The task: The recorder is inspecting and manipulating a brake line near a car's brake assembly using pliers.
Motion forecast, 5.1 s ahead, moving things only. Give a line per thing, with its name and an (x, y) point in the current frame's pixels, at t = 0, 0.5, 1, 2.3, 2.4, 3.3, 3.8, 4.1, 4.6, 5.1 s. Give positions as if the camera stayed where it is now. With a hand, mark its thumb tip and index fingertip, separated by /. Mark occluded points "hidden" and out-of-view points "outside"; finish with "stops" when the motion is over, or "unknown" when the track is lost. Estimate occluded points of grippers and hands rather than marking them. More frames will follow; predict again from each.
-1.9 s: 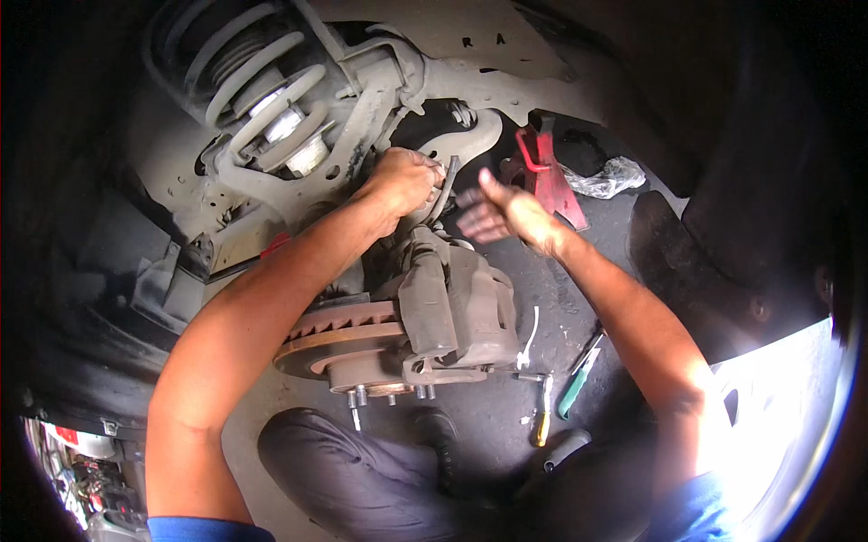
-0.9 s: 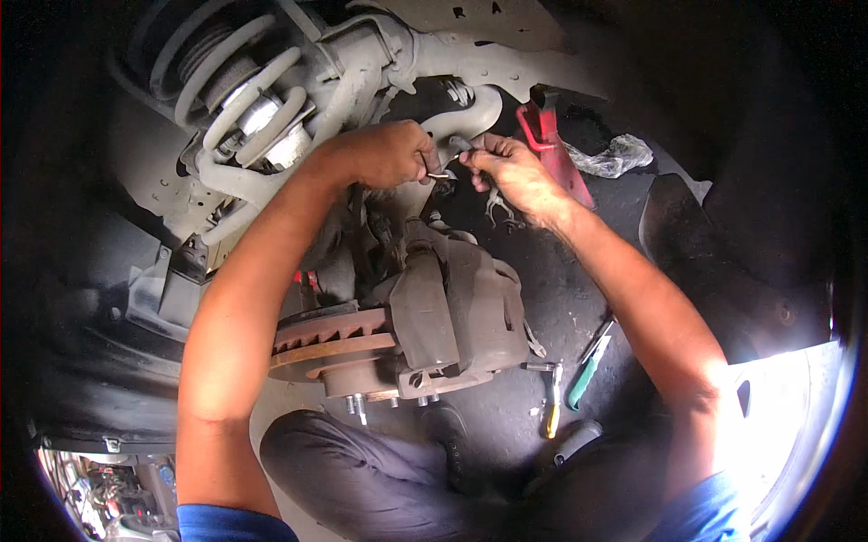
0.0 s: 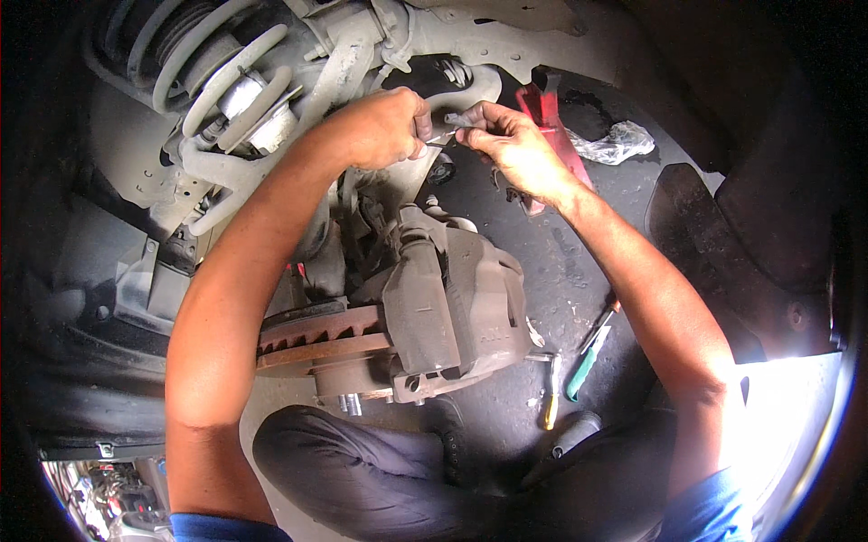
grey cable with metal bracket: (460, 119) (459, 119) (460, 119) (453, 112) (454, 112) (477, 140) (455, 103) (452, 107) (452, 107) (476, 143)
left hand: (418, 152)/(416, 137) (417, 155)/(417, 139) (434, 152)/(435, 134) (438, 116)/(433, 129) (437, 120)/(432, 130) (433, 115)/(428, 97) (433, 110)/(424, 117) (434, 109)/(434, 115) (431, 108)/(430, 116) (424, 113)/(425, 96)
right hand: (459, 138)/(460, 135) (458, 137)/(459, 136) (459, 133)/(459, 133) (450, 129)/(445, 123) (452, 129)/(448, 126) (456, 119)/(447, 131) (445, 115)/(442, 111) (443, 124)/(440, 117) (451, 120)/(446, 122) (453, 118)/(451, 125)

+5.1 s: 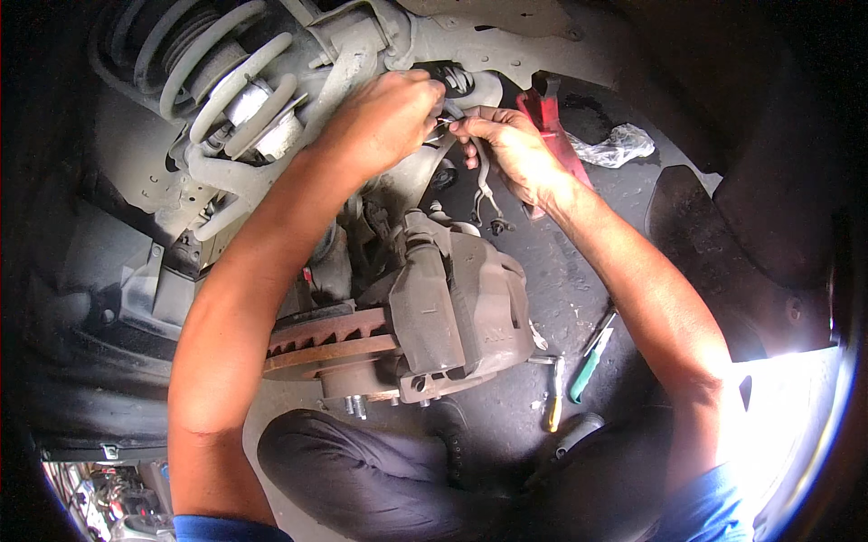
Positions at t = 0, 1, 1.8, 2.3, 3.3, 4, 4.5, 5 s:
grey cable with metal bracket: (479, 149) (452, 111) (463, 154) (453, 117) (479, 145) (474, 146) (453, 115) (471, 144)
left hand: (428, 119)/(428, 103) (433, 116)/(425, 123) (436, 120)/(432, 126) (433, 118)/(429, 124) (429, 125)/(427, 106) (435, 118)/(437, 99) (437, 116)/(432, 125) (433, 112)/(434, 91)
right hand: (455, 125)/(454, 131) (442, 127)/(445, 118) (435, 136)/(440, 134) (437, 137)/(438, 133) (453, 132)/(455, 136) (443, 130)/(450, 132) (438, 125)/(445, 119) (447, 123)/(446, 121)

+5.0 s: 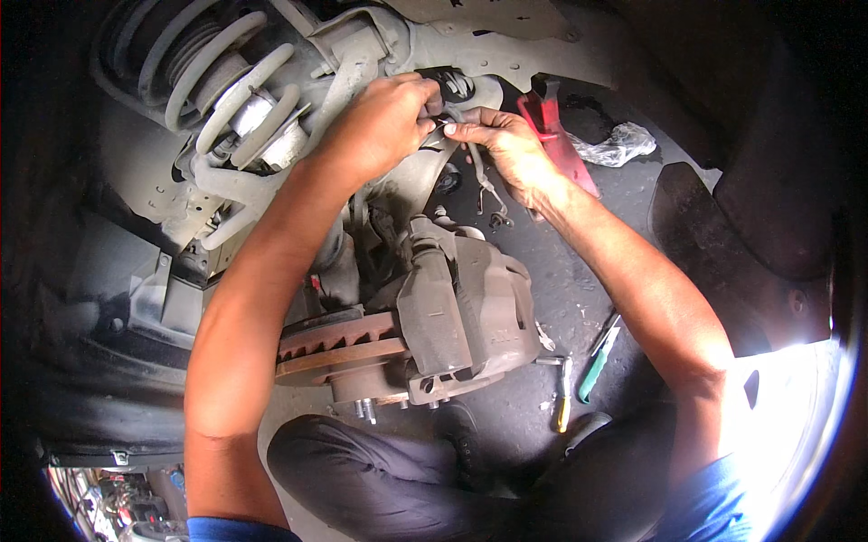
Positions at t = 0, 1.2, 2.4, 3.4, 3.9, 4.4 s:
grey cable with metal bracket: (472, 149) (458, 150) (484, 155) (488, 146) (466, 138) (477, 128)
metal cutting pliers: (545, 339) (545, 339) (545, 339) (545, 339) (529, 327) (552, 283)
left hand: (434, 119)/(433, 98) (430, 116)/(418, 130) (467, 127)/(456, 132) (466, 129)/(439, 132) (473, 133)/(448, 140) (476, 124)/(453, 131)
right hand: (448, 129)/(447, 127) (448, 132)/(442, 128) (560, 228)/(567, 224) (539, 347)/(533, 335) (538, 330)/(525, 326) (544, 301)/(547, 297)

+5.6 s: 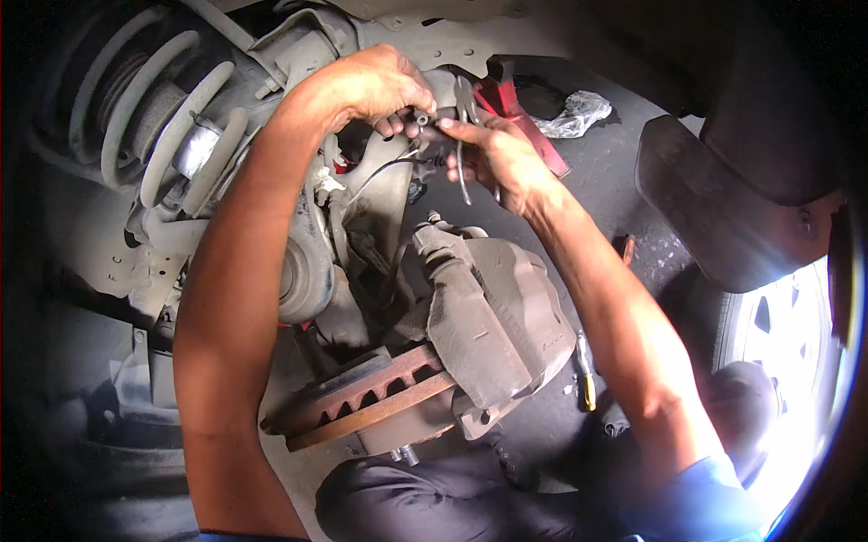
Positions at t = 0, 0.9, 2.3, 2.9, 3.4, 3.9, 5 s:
grey cable with metal bracket: (427, 119) (432, 116) (445, 122) (443, 121) (456, 102) (439, 81) (449, 81)
metal cutting pliers: (465, 122) (475, 145) (479, 119) (491, 128) (499, 101) (481, 119) (461, 129)
left hand: (437, 104)/(429, 107) (389, 137)/(408, 110) (426, 125)/(429, 113) (417, 120)/(419, 115) (441, 132)/(431, 132) (448, 86)/(421, 99) (443, 84)/(414, 96)
right hand: (447, 121)/(440, 123) (451, 126)/(435, 133) (436, 131)/(436, 140) (464, 131)/(453, 146) (460, 108)/(454, 120) (453, 119)/(448, 141) (456, 139)/(449, 182)

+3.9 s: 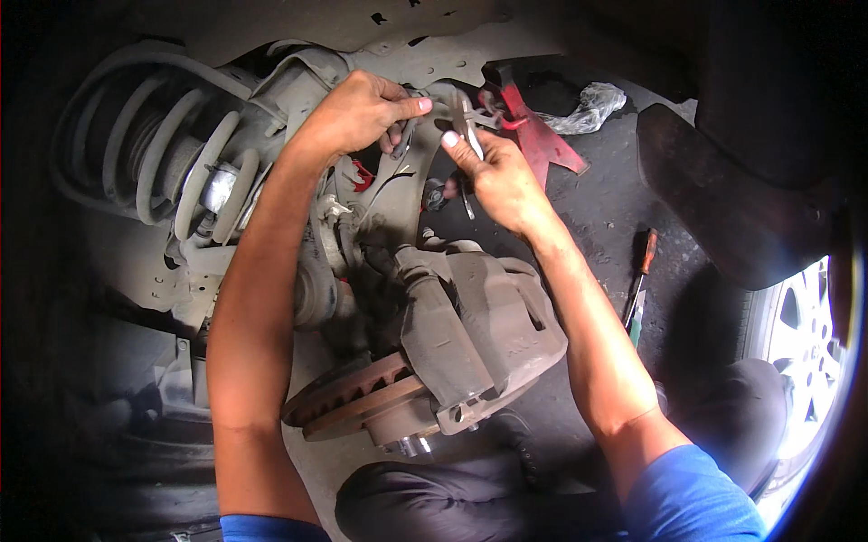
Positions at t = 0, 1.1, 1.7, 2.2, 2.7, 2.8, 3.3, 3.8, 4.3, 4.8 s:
metal cutting pliers: (464, 135) (438, 152) (432, 152) (426, 150) (428, 150) (429, 150) (428, 152) (431, 158) (431, 156) (432, 151)
left hand: (436, 105)/(416, 118) (432, 103)/(409, 116) (430, 106)/(405, 112) (422, 100)/(402, 114) (420, 97)/(401, 116) (421, 98)/(401, 117) (416, 94)/(399, 113) (415, 105)/(401, 116) (415, 105)/(400, 117) (422, 100)/(400, 117)
right hand: (443, 136)/(445, 156) (446, 156)/(447, 196) (438, 156)/(434, 187) (428, 156)/(419, 186) (423, 163)/(425, 187) (423, 167)/(428, 190) (431, 171)/(435, 176) (438, 165)/(437, 188) (435, 168)/(445, 191) (429, 167)/(442, 201)

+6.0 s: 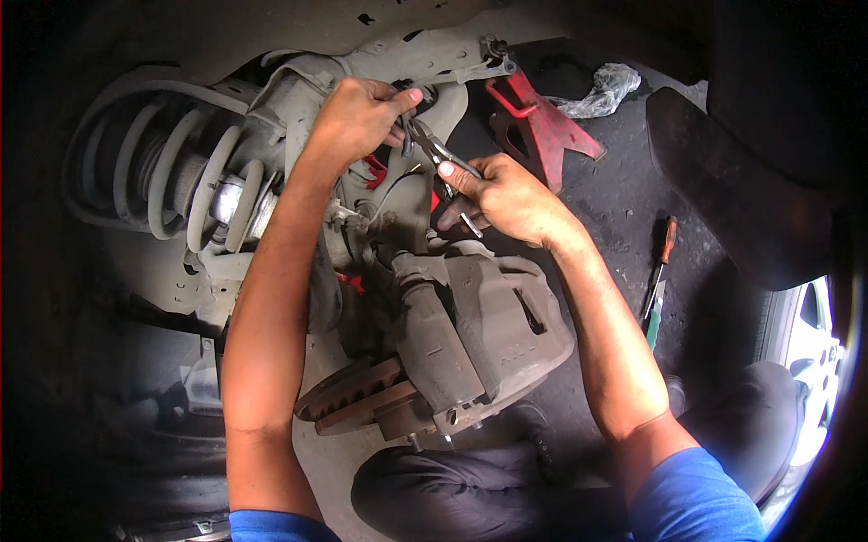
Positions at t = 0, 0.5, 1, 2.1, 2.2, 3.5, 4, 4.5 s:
right hand: (438, 166)/(450, 206) (438, 164)/(451, 207) (431, 173)/(446, 209) (432, 166)/(442, 192) (431, 165)/(437, 194) (430, 163)/(441, 184) (433, 166)/(444, 187) (435, 163)/(451, 189)

